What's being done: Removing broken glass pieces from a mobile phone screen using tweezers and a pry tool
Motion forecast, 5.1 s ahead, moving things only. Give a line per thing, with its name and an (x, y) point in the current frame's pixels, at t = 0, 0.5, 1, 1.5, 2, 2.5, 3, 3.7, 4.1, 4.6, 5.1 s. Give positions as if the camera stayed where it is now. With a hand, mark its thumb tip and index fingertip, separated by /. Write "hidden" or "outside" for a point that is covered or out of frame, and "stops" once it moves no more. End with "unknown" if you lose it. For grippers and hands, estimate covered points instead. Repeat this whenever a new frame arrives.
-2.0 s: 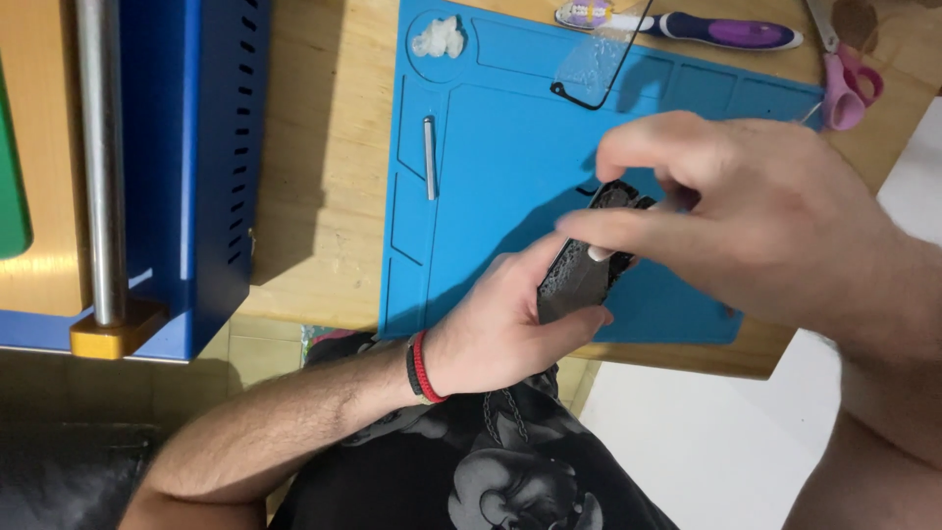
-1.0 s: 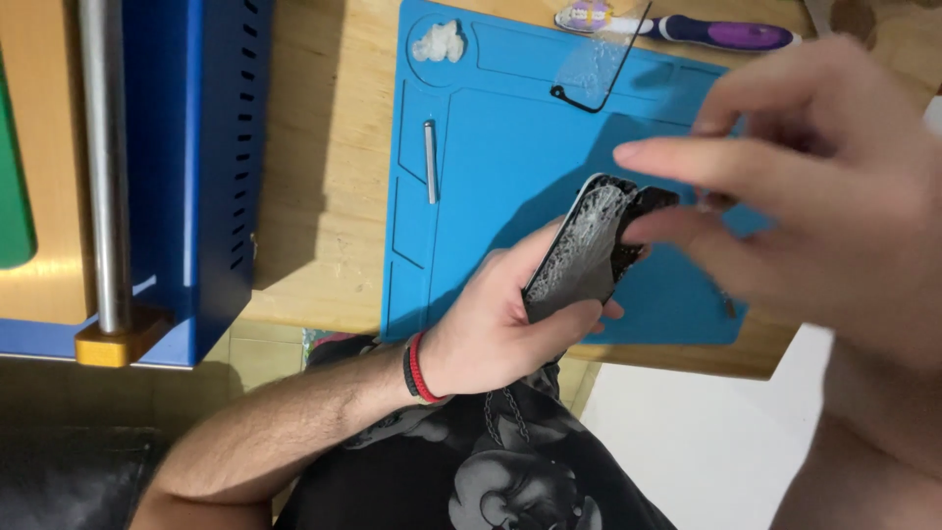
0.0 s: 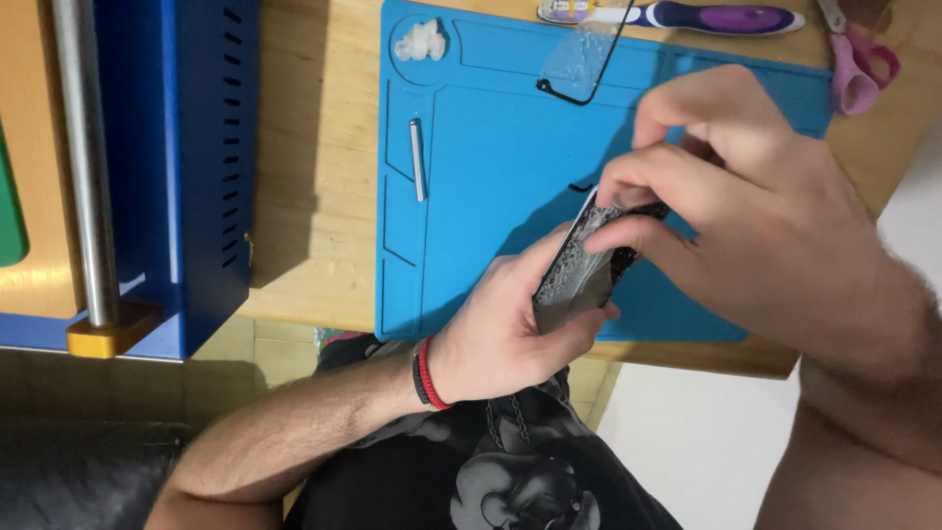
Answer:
phone with shattered screen: (583, 268) (575, 257) (575, 257) (549, 215) (494, 259) (487, 271) (490, 257) (515, 262) (510, 259) (527, 273) (560, 262)
metal scalpel pry tool: hidden hidden (752, 221) (707, 293) (706, 132) (710, 101) (761, 106) hidden hidden (854, 149) (727, 154)
small glass shard: hidden hidden (593, 216) (573, 258) (616, 146) (610, 118) (603, 107) stops
purple and white toothbrush: (671, 15) (671, 15) (671, 15) (671, 15) (671, 15) (671, 15) (671, 15) (673, 13) outside outside hidden
left hand: (589, 310)/(616, 257) (586, 301)/(614, 241) (586, 273)/(608, 239) (561, 230)/(574, 179) (506, 278)/(520, 241) (494, 287)/(517, 248) (498, 291)/(525, 241) (526, 286)/(551, 229) (521, 289)/(548, 229) (486, 258)/(566, 230) (507, 220)/(620, 226)
right hand: (596, 206)/(625, 196) (624, 190)/(630, 204) (607, 259)/(615, 231) (605, 273)/(597, 266) (615, 135)/(625, 141) (608, 126)/(630, 124) (673, 82)/(673, 76) (672, 23)/outside outside outside/(862, 76) (797, 130)/(747, 142)

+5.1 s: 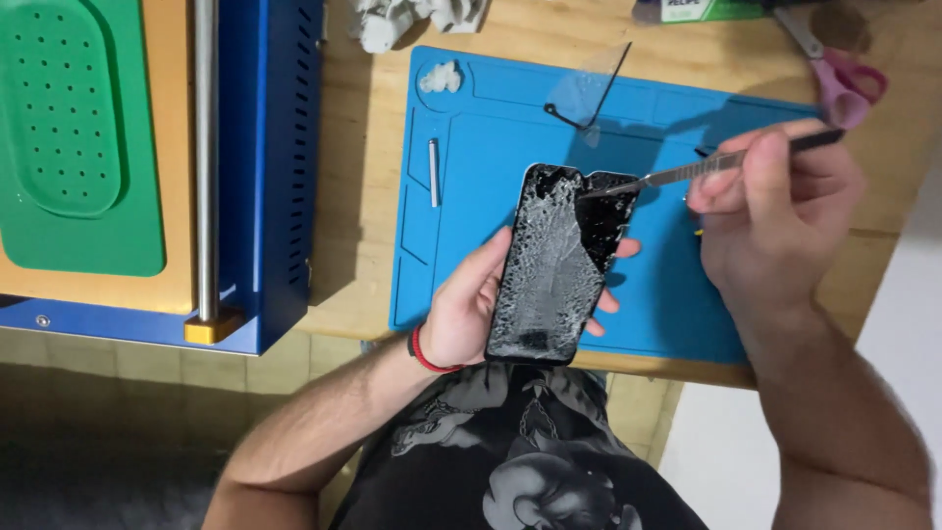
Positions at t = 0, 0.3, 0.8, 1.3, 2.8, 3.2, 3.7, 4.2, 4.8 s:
phone with shattered screen: (559, 265) (565, 254) (559, 246) (562, 247) (558, 256) (555, 255) (557, 252) (558, 254) (527, 239)
metal scalpel pry tool: (709, 165) (691, 171) (676, 167) (679, 169) (685, 158) (669, 158) (672, 158) (681, 159) (746, 143)
left hand: (509, 230)/(613, 233) (515, 227)/(612, 215) (509, 219)/(606, 208) (512, 219)/(609, 211) (516, 220)/(603, 215) (510, 217)/(600, 209) (510, 217)/(600, 207) (513, 219)/(602, 216) (476, 212)/(561, 190)
right hand: (766, 138)/(728, 154) (744, 149)/(704, 186) (718, 147)/(689, 163) (718, 146)/(688, 167) (718, 133)/(689, 175) (706, 134)/(672, 176) (702, 130)/(673, 167) (714, 127)/(686, 143) (816, 119)/(780, 106)

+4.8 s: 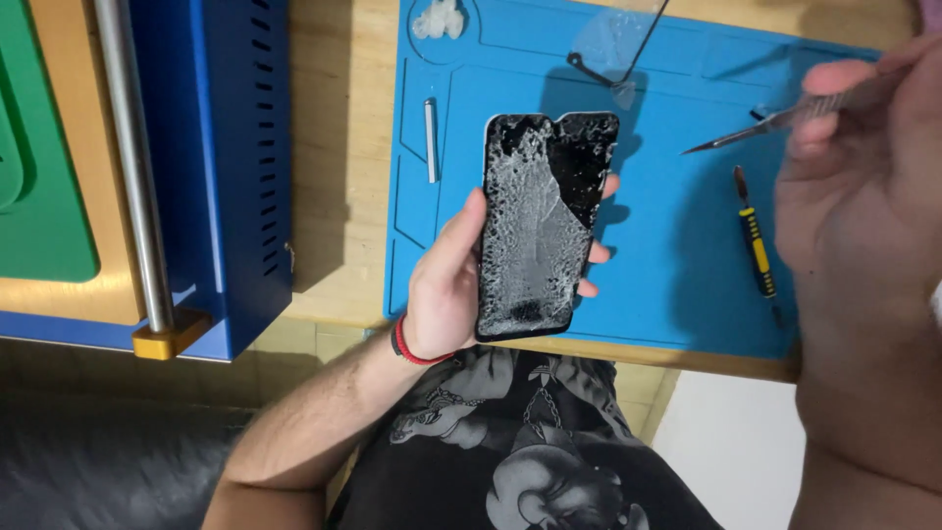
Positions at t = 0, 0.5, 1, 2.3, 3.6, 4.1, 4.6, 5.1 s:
phone with shattered screen: (542, 225) (578, 238) (587, 241) (584, 230) (592, 230) (595, 257) (607, 249) (603, 242)
metal scalpel pry tool: (817, 107) (742, 127) (746, 142) (709, 152) (725, 153) (784, 121) (767, 139) (783, 170)
left hand: (482, 194)/(584, 165) (515, 206)/(622, 185) (534, 201)/(633, 189) (524, 190)/(625, 192) (532, 192)/(636, 185) (549, 217)/(636, 208) (553, 217)/(647, 200) (549, 206)/(641, 193)
right hand: (919, 79)/(870, 59) (796, 93)/(798, 99) (791, 104)/(795, 106) (730, 131)/(750, 139) (751, 130)/(768, 133) (825, 94)/(827, 94) (812, 103)/(826, 106) (816, 148)/(825, 145)

